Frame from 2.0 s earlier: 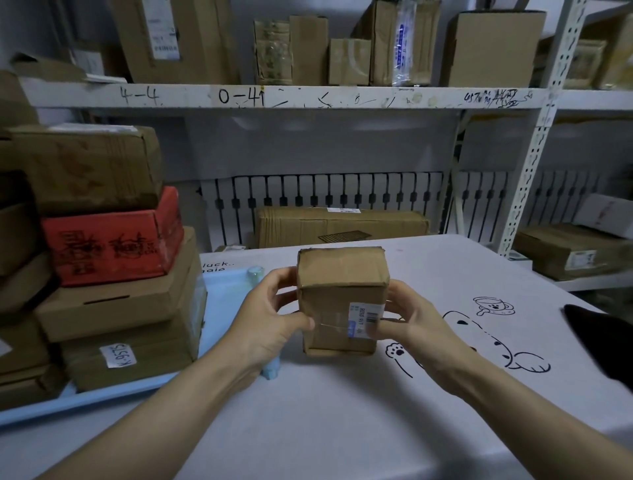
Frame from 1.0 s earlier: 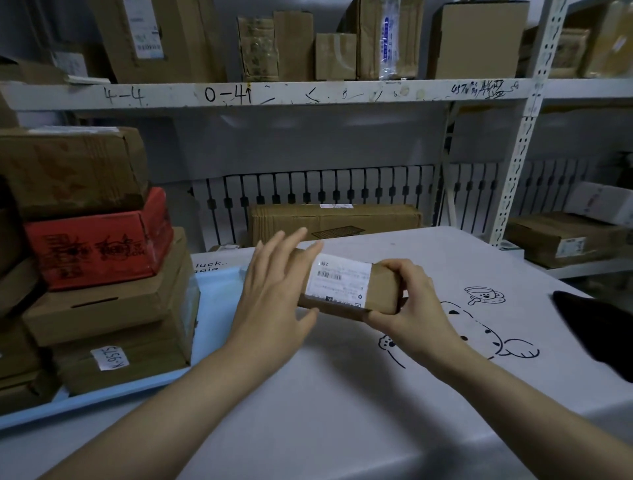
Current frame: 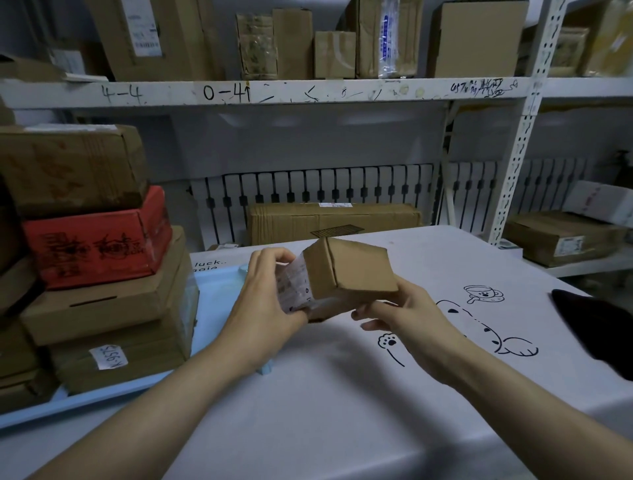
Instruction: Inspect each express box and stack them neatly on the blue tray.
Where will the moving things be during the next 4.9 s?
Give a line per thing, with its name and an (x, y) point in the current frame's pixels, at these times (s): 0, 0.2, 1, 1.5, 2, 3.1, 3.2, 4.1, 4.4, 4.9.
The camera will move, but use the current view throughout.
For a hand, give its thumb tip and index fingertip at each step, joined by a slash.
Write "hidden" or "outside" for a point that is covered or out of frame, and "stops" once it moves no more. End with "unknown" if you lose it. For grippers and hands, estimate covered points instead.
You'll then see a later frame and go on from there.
small brown cardboard box with white label: (338, 277) (333, 274) (323, 279) (316, 272) (298, 289) (312, 285) (319, 284) (328, 276) (313, 238) (168, 100)
left hand: (310, 307)/(297, 264) (314, 303)/(291, 261) (305, 298)/(305, 293) (322, 272)/(323, 289) (267, 265)/(309, 278) (327, 265)/(313, 277) (324, 257)/(310, 273) (310, 269)/(295, 263) (281, 232)/(281, 225) (152, 139)/(137, 89)
right hand: (364, 312)/(355, 292) (362, 294)/(351, 274) (353, 317)/(363, 276) (335, 311)/(361, 265) (341, 302)/(346, 277) (308, 312)/(326, 271) (308, 324)/(330, 273) (357, 286)/(344, 283) (351, 243)/(336, 247) (245, 115)/(235, 134)

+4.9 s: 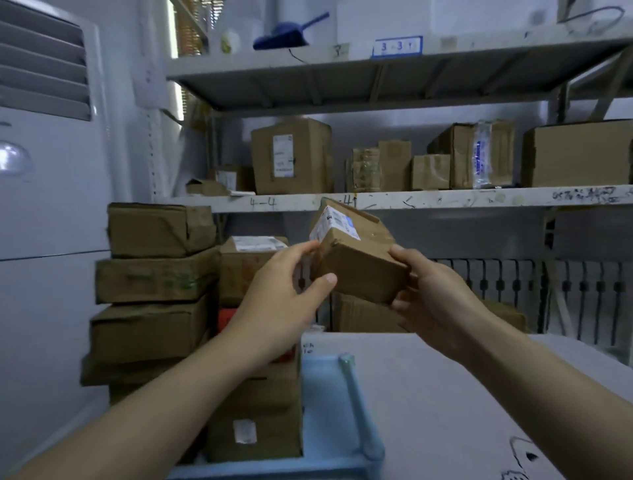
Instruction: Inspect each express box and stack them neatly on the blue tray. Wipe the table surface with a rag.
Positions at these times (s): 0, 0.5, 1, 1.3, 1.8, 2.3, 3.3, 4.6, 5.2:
small brown cardboard box with white label: (356, 250) (270, 221) (264, 228) (262, 228) (255, 231) (262, 224) stops
dark brown rag: outside outside outside outside outside outside outside (514, 455) (508, 469)
left hand: (334, 270)/(323, 234) (248, 258)/(217, 224) (241, 248)/(229, 228) (232, 243)/(223, 227) (242, 244)/(213, 222) (280, 267)/(236, 212) outside/(557, 470) (455, 393)/(458, 399) (473, 398)/(469, 402)
right hand: (392, 250)/(380, 261) (284, 200)/(283, 211) (275, 197)/(281, 220) (275, 197)/(271, 221) (278, 206)/(278, 226) (310, 224)/(317, 232) outside (505, 415)/(502, 392) (494, 397)/(475, 418)

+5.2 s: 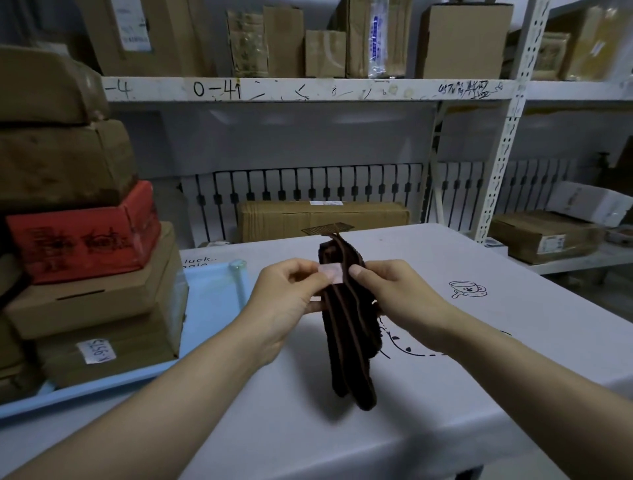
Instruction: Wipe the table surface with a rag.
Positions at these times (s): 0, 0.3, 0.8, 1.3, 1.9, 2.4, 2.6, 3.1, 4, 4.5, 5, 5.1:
dark brown rag: (349, 322) (363, 311) (377, 357) (320, 361) (362, 309) (301, 333) (296, 325) (290, 300) (304, 262) (371, 265) (391, 269) (401, 267)
light blue plastic tray: (206, 307) (206, 307) (206, 307) (206, 307) (209, 306) (208, 299) (209, 293) (211, 283) stops
left hand: (333, 272)/(330, 276) (303, 273)/(310, 274) (316, 291)/(301, 282) (294, 342)/(298, 318) (242, 342)/(241, 345) (239, 331)/(239, 334) (236, 324)/(237, 321) (235, 310)/(235, 310) (276, 306)/(277, 302) (277, 309)/(277, 303) (327, 289)/(313, 277) (345, 284)/(329, 266)
right hand: (352, 267)/(337, 289) (428, 249)/(421, 262) (438, 290)/(467, 287) (279, 401)/(284, 339) (346, 310)/(349, 290) (279, 346)/(270, 325) (276, 336)/(270, 316) (267, 307)/(265, 292) (289, 264)/(293, 255) (344, 263)/(348, 255) (382, 265)/(378, 257) (390, 263)/(389, 255)

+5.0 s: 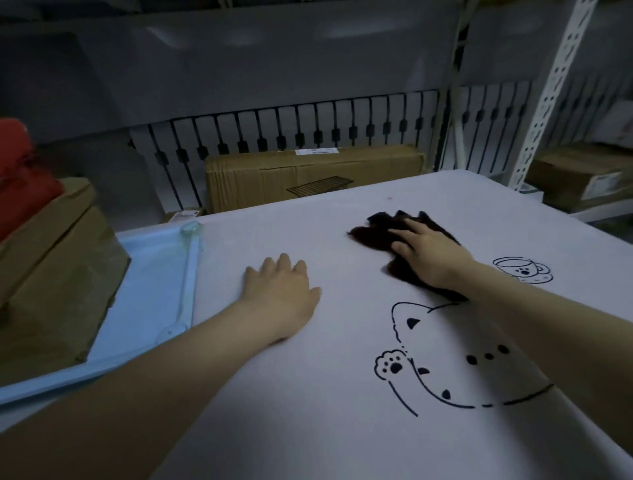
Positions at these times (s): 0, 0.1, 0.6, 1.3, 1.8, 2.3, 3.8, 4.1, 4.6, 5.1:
dark brown rag: (408, 245) (420, 240) (363, 219) (408, 300) (577, 267) (535, 289) (438, 364) (381, 325) (349, 302) (270, 249)
left hand: (315, 284)/(296, 265) (342, 275)/(318, 246) (364, 282)/(328, 244) (357, 291)/(345, 263) (462, 356)/(416, 294) (483, 364)/(418, 294) (257, 444)/(252, 374) (222, 462)/(199, 382) (175, 478)/(177, 376) (168, 477)/(169, 372)
right hand: (394, 242)/(387, 228) (405, 237)/(402, 222) (344, 222)/(345, 214) (384, 316)/(367, 291) (557, 251)/(556, 230) (520, 281)/(505, 265) (442, 326)/(461, 280) (343, 334)/(351, 296) (346, 309)/(335, 287) (243, 251)/(241, 237)

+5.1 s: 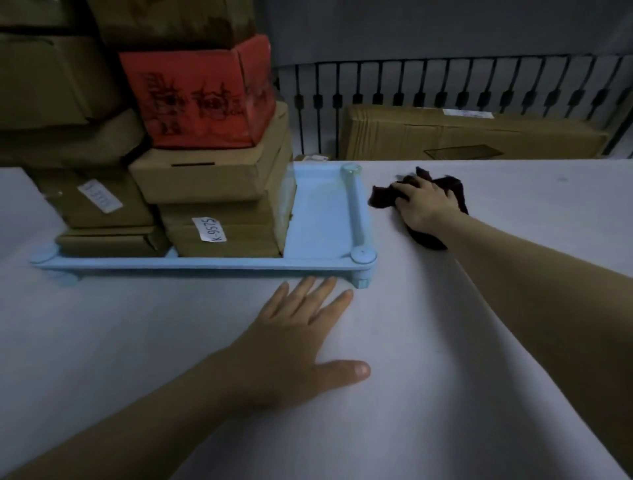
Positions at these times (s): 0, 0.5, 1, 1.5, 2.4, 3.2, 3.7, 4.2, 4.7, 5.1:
dark brown rag: (423, 203) (436, 259) (379, 383) (185, 337) outside outside outside outside (614, 387) outside
left hand: (364, 364)/(353, 284) (371, 365)/(355, 286) (130, 420)/(152, 333) outside outside (269, 355)/(275, 324) (491, 380)/(498, 289) (471, 388)/(464, 319) (632, 286)/(589, 250) outside
right hand: (398, 198)/(394, 185) (419, 271)/(395, 249) (337, 418)/(330, 352) (127, 347)/(141, 306) outside outside outside/(545, 384) (560, 443)/(558, 409) outside unknown

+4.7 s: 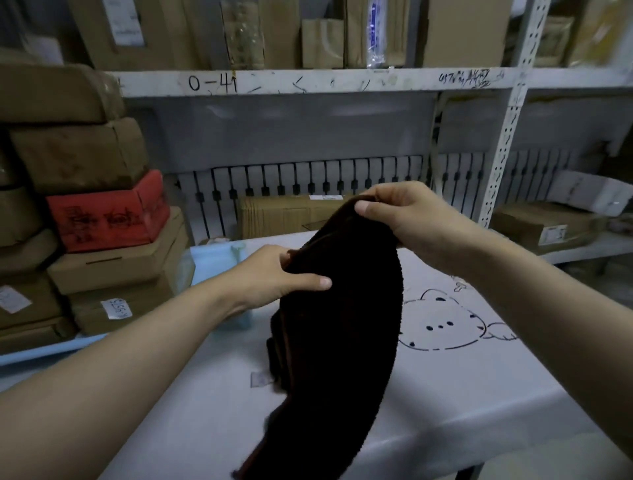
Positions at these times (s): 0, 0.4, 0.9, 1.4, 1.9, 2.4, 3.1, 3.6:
dark brown rag: (336, 332) (332, 180) (362, 350) (352, 322) (364, 329) (331, 341) (225, 378) (251, 289)
left hand: (330, 284)/(326, 274) (315, 129)/(306, 118) (323, 374)/(328, 369) (340, 364)/(335, 333) (328, 296)/(330, 289) (289, 332)/(293, 320) (174, 356)/(192, 351) (185, 311)/(181, 309)
right hand: (357, 207)/(347, 216) (391, 70)/(374, 70) (395, 321)/(388, 328) (380, 369)/(368, 339) (397, 298)/(386, 290) (329, 362)/(315, 333) (222, 338)/(207, 362) (245, 271)/(239, 271)

